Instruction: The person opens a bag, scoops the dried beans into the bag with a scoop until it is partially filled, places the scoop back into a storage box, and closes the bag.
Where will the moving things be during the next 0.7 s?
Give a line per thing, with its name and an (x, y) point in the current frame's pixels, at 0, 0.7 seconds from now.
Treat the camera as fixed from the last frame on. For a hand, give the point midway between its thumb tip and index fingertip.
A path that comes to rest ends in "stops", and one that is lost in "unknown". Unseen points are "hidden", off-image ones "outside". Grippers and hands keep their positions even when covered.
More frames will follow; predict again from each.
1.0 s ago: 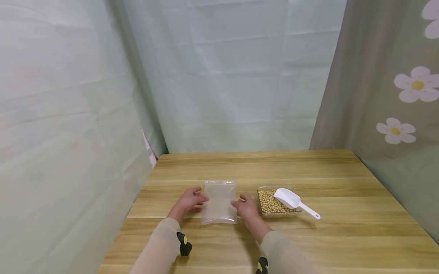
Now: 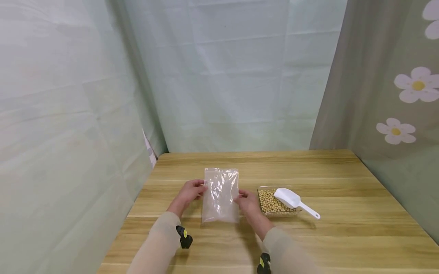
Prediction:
clear plastic zip bag: (221, 196) (226, 180)
left hand: (199, 186) (204, 172)
right hand: (229, 197) (234, 178)

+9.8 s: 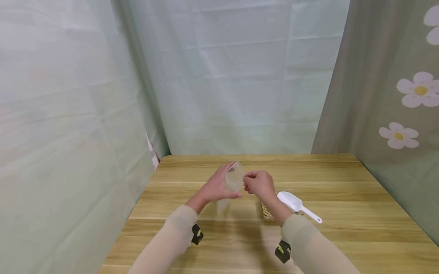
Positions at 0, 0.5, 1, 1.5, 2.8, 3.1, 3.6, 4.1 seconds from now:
left hand: (232, 178) (232, 179) (235, 182) (234, 181) (237, 185) (236, 184) (235, 187) (231, 185)
right hand: (236, 179) (237, 176) (237, 176) (238, 180) (238, 181) (239, 183) (240, 188) (253, 183)

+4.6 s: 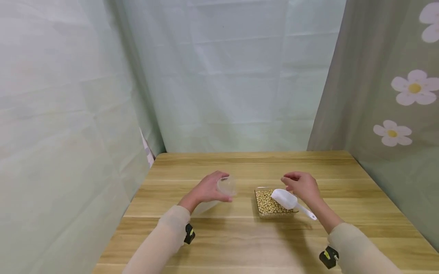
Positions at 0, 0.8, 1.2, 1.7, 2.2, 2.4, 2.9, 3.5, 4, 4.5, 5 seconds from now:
clear plastic zip bag: (224, 189) (225, 189) (226, 190) (226, 189) (227, 190) (228, 190) (228, 190) (229, 190) (235, 192) (245, 193) (247, 194)
left hand: (223, 187) (223, 190) (225, 190) (225, 190) (226, 190) (226, 190) (227, 191) (228, 191) (236, 192) (245, 194) (248, 195)
right hand: (276, 179) (293, 210) (293, 211) (294, 207) (300, 201) (302, 200) (304, 200) (301, 201) (291, 204) (294, 205) (295, 202)

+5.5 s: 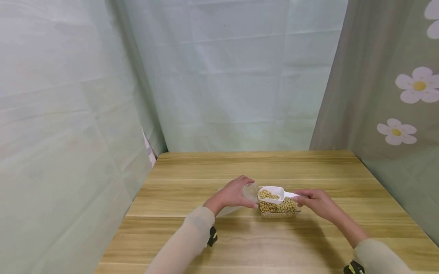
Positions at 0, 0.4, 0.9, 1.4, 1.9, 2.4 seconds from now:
white plastic scoop: (276, 195) (265, 193) (267, 193) (270, 193) (284, 193) (291, 200)
right hand: (285, 197) (271, 194) (273, 194) (277, 193) (292, 194) (299, 199)

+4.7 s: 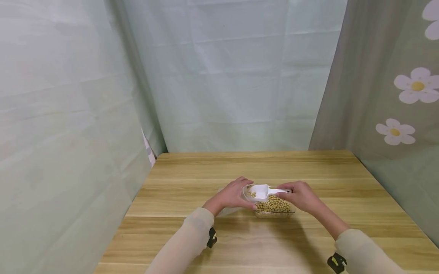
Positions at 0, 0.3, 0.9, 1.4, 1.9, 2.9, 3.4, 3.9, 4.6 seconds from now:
white plastic scoop: (263, 192) (263, 193) (281, 194) (293, 197) (280, 200) (279, 197) (261, 196) (266, 195) (289, 202)
right hand: (269, 193) (270, 193) (290, 197) (302, 198) (286, 202) (288, 201) (267, 197) (274, 197) (296, 202)

